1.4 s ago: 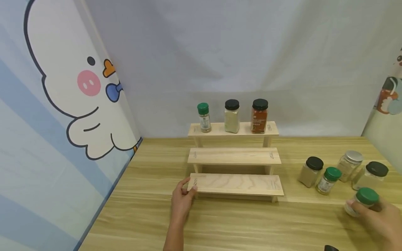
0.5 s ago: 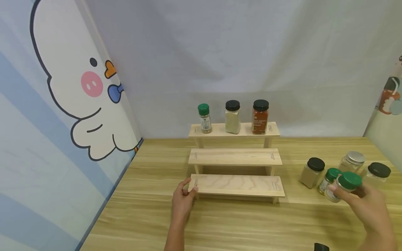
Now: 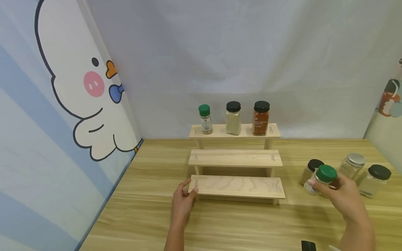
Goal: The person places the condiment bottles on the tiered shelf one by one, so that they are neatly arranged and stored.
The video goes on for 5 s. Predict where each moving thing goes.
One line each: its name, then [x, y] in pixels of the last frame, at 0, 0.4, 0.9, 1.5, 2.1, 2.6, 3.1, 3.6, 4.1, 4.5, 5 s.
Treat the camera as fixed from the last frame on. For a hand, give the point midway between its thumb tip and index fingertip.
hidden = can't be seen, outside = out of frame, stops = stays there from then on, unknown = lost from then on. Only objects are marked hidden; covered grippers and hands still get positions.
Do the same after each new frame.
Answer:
green-capped spice bottle with white contents: [320, 179] [301, 175] [277, 172] [240, 168] [220, 156] [214, 148] [208, 146] [204, 148] stops
right hand: [303, 175] [288, 170] [264, 167] [232, 163] [213, 151] [210, 143] [205, 140] [202, 143] [206, 148] [217, 156] [231, 167]

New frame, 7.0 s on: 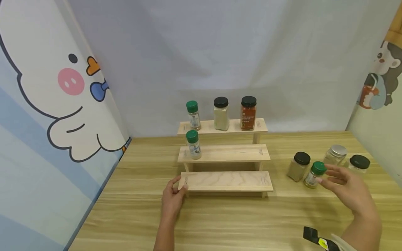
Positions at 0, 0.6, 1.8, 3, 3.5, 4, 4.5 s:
green-capped spice bottle with tan contents: [315, 174] [315, 174] [319, 167] [279, 160] [259, 159] [241, 152] [228, 140]
right hand: [311, 169] [312, 164] [311, 161] [274, 155] [254, 153] [236, 145] [223, 134]

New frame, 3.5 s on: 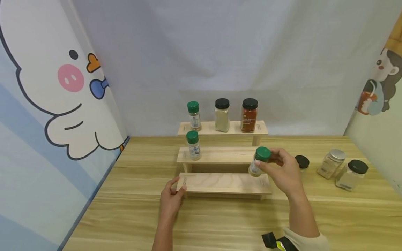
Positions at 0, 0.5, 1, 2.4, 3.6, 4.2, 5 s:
green-capped spice bottle with tan contents: [259, 161] [242, 154] [228, 141] [221, 145] stops
right hand: [255, 155] [237, 147] [224, 135] [217, 139] [262, 158] [283, 160] [296, 162]

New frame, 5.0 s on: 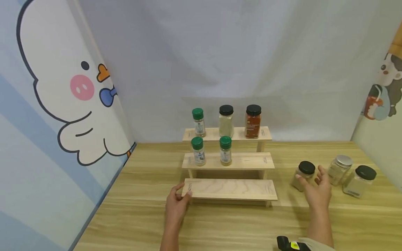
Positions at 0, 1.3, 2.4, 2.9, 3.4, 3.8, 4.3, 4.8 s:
black-lidded jar of brown powder: [303, 176] [300, 178] [297, 165] [288, 157] [271, 148] [259, 148] [257, 150] [254, 150]
right hand: [301, 167] [295, 172] [290, 158] [281, 152] [265, 144] [254, 143] [251, 144] [248, 145]

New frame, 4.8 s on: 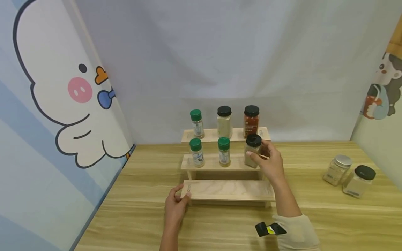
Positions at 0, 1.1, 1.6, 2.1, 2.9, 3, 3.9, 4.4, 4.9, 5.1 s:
black-lidded jar of cream powder: [359, 181] [359, 181] [359, 181] [359, 181] [359, 181] [359, 181] [358, 180] [354, 184] [337, 182] [329, 181]
right hand: [247, 146] [292, 158] [300, 165] [315, 171] [347, 181] [348, 181] [349, 175] [346, 179] [332, 176] [325, 177]

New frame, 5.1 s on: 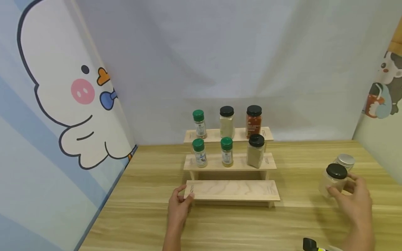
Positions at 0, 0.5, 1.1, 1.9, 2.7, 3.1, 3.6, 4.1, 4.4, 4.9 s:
black-lidded jar of cream powder: [332, 180] [314, 180] [283, 180] [243, 178] [217, 181] stops
right hand: [328, 176] [307, 176] [278, 176] [241, 174] [216, 176] [215, 176] [224, 176] [248, 174] [264, 172] [287, 169]

